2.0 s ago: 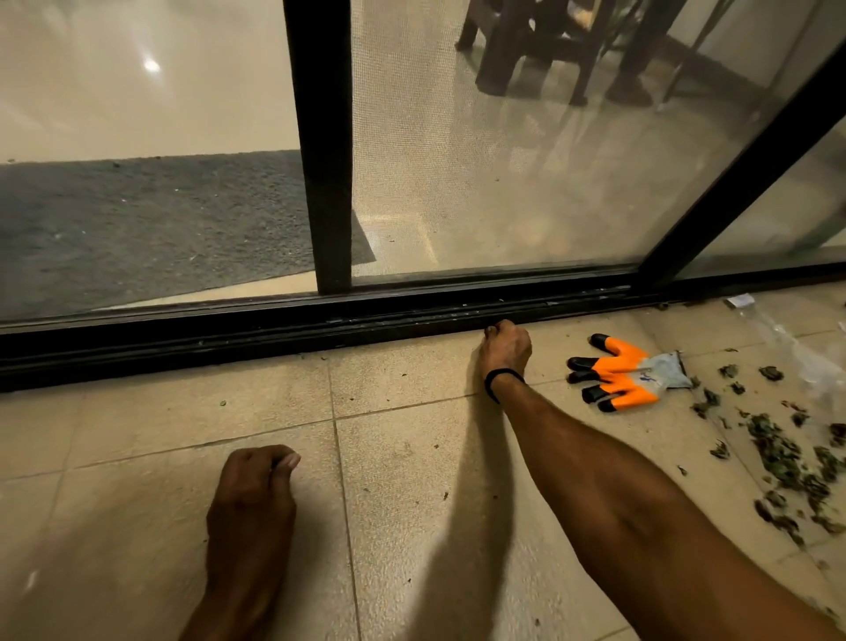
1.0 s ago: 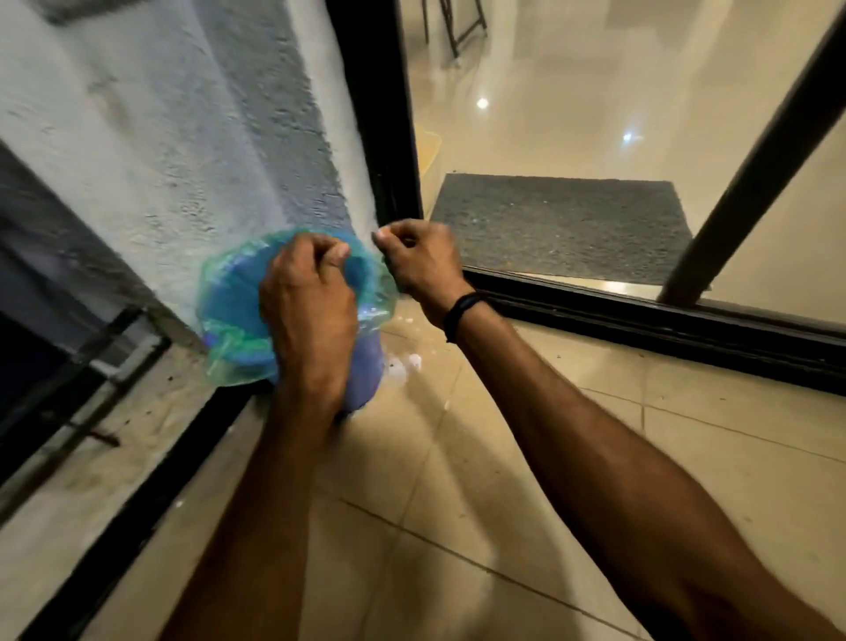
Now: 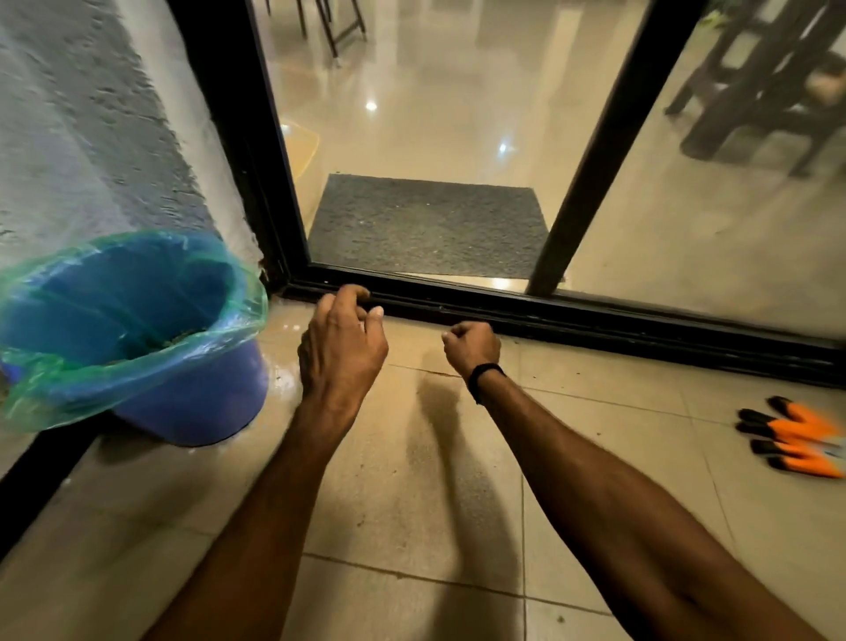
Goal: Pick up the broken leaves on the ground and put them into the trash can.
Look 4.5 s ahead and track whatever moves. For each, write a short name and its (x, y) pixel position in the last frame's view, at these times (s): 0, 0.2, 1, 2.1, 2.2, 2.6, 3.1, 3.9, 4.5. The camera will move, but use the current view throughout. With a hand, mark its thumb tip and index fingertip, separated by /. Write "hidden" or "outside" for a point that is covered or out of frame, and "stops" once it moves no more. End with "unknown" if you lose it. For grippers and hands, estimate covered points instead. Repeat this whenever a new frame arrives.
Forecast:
left hand: (378, 313)/(369, 299) (418, 356)/(409, 342) (450, 350)/(448, 347) (113, 307)/(119, 282) (97, 308)/(104, 289) (130, 301)/(142, 309) (180, 276)/(189, 283) (454, 371)/(453, 374) (608, 447)/(609, 447)
right hand: (451, 338)/(449, 342) (506, 357)/(514, 360) (506, 332)/(510, 338) (150, 258)/(141, 260) (145, 253)/(147, 259) (226, 236)/(241, 250) (363, 258)/(373, 270) (527, 405)/(525, 408) (712, 511)/(708, 514)

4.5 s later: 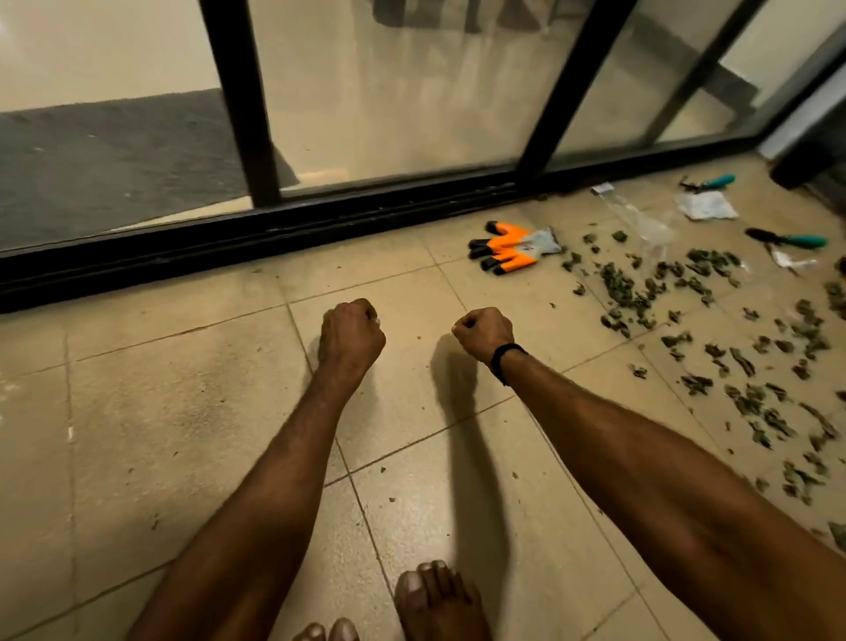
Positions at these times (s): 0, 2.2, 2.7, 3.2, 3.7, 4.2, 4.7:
left hand: (370, 319)/(372, 318) (603, 333)/(598, 332) (616, 315)/(612, 305) (639, 342)/(627, 310) (623, 325)/(622, 326) (628, 329)/(626, 323) (631, 325)/(629, 320)
right hand: (458, 328)/(458, 331) (641, 371)/(649, 366) (637, 359)/(635, 357) (707, 373)/(705, 373) (694, 359)/(691, 354) (683, 341)/(690, 339) (657, 323)/(658, 313)

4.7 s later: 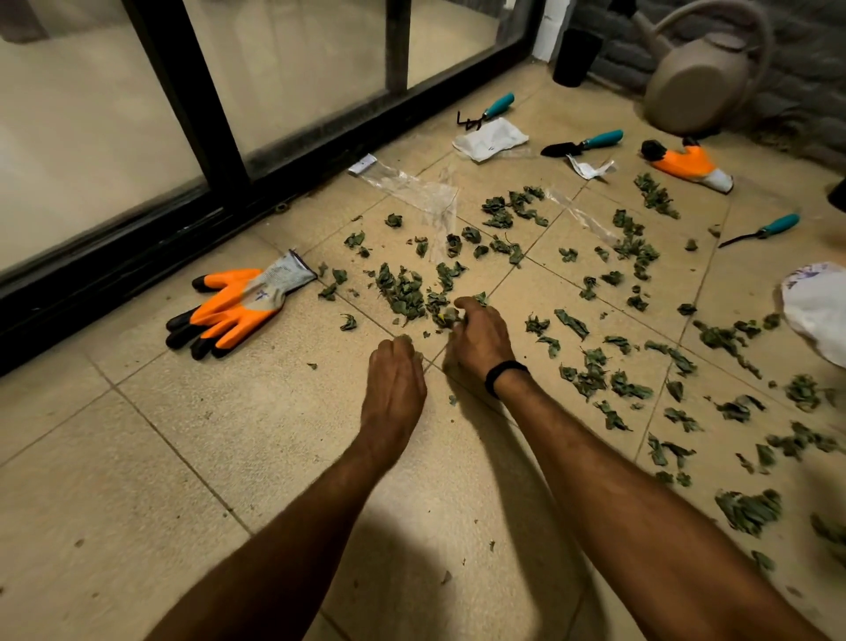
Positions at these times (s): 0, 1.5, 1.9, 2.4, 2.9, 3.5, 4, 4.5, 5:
bunch of dry green leaves: (404, 293) (304, 326) outside hidden hidden hidden hidden hidden hidden
left hand: (411, 352)/(410, 345) (226, 323)/(228, 320) outside unknown
right hand: (452, 327)/(453, 310) (286, 327)/(288, 325) outside unknown

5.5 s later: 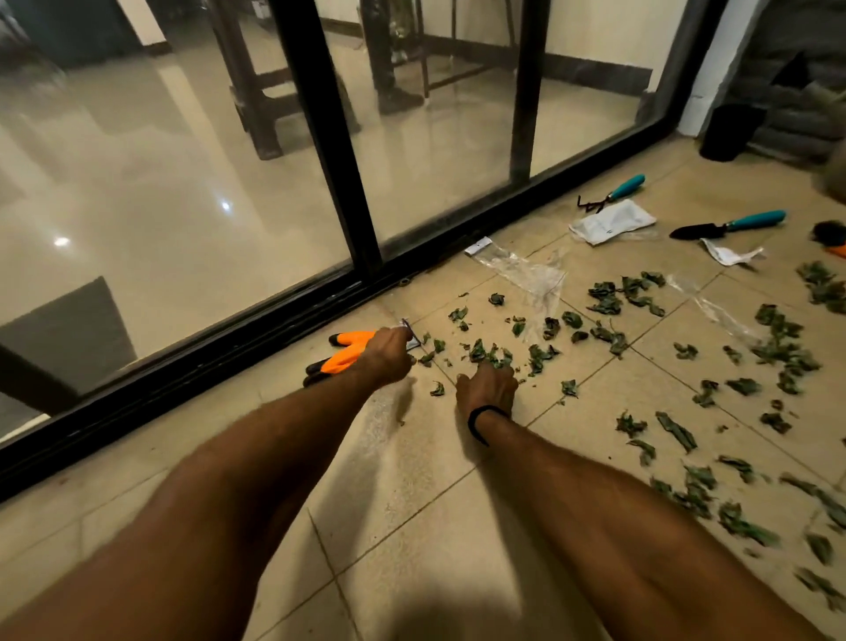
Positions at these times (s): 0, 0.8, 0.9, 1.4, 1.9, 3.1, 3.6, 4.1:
handful of broken green leaves: (489, 354) (479, 343) (478, 335) (478, 325) (488, 301) (496, 361) (481, 412) (504, 420)
left hand: (412, 357)/(405, 335) (434, 358)/(434, 358) (432, 359)/(433, 362) (456, 314)/(450, 314) (465, 318)/(462, 324) (461, 399)/(456, 393) (435, 390)/(437, 392) (425, 405)/(420, 406)
right hand: (463, 373)/(482, 368) (477, 350)/(480, 341) (477, 338)/(478, 330) (481, 327)/(478, 326) (485, 310)/(488, 304) (490, 365)/(489, 365) (478, 424)/(475, 416) (494, 432)/(493, 424)

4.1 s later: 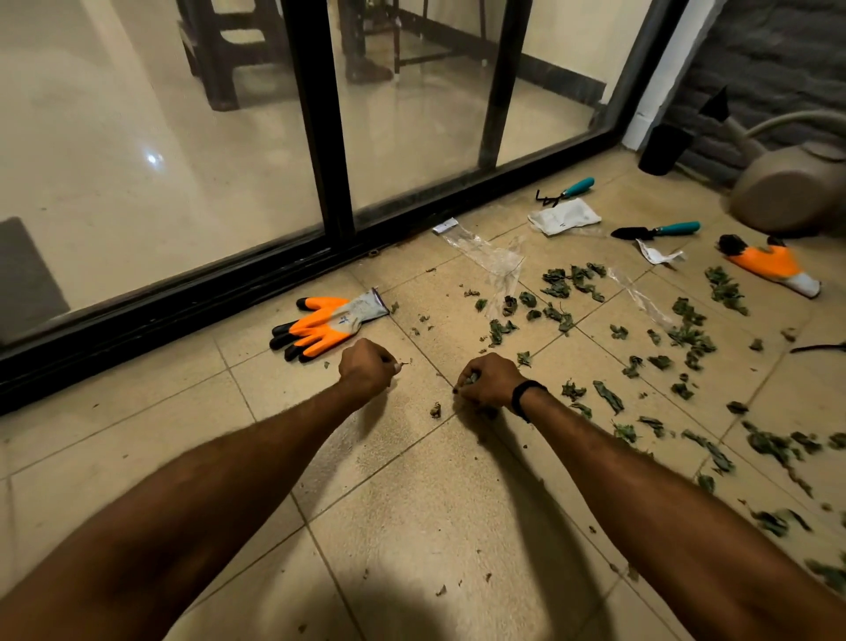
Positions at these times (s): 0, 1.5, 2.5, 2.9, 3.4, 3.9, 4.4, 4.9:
handful of broken green leaves: (469, 382) (470, 404) (244, 333) outside hidden hidden hidden hidden
left hand: (397, 367)/(392, 368) (435, 418)/(437, 402) (196, 363)/(193, 366) outside unknown
right hand: (460, 392)/(459, 386) (466, 403)/(470, 401) (230, 337)/(239, 337) outside unknown

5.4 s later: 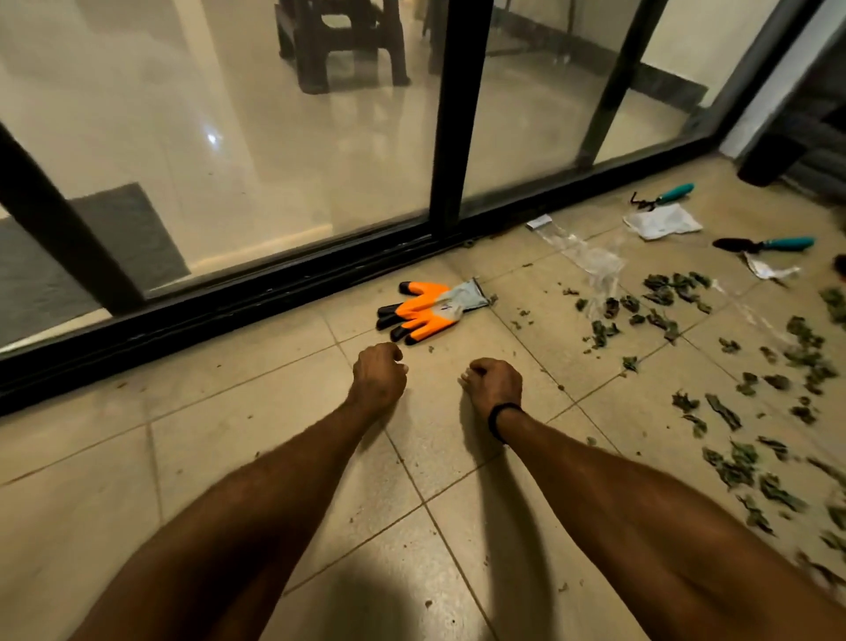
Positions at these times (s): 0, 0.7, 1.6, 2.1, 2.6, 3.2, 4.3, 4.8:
few crumpled leaf pieces: (580, 304) (580, 304) (580, 304) (580, 304) (580, 304) hidden (573, 290) (558, 286)
left hand: (403, 363)/(397, 354) (420, 348)/(415, 338) (475, 344)/(482, 345) (480, 304)/(496, 282) (496, 299)/(503, 297) (506, 314)/(516, 304) stops
right hand: (466, 371)/(469, 366) (485, 317)/(485, 321) (551, 329)/(546, 328) (529, 322)/(520, 324) (533, 303)/(526, 303) (534, 260)/(530, 265) (573, 300)/(578, 281) (562, 293)/(549, 277)

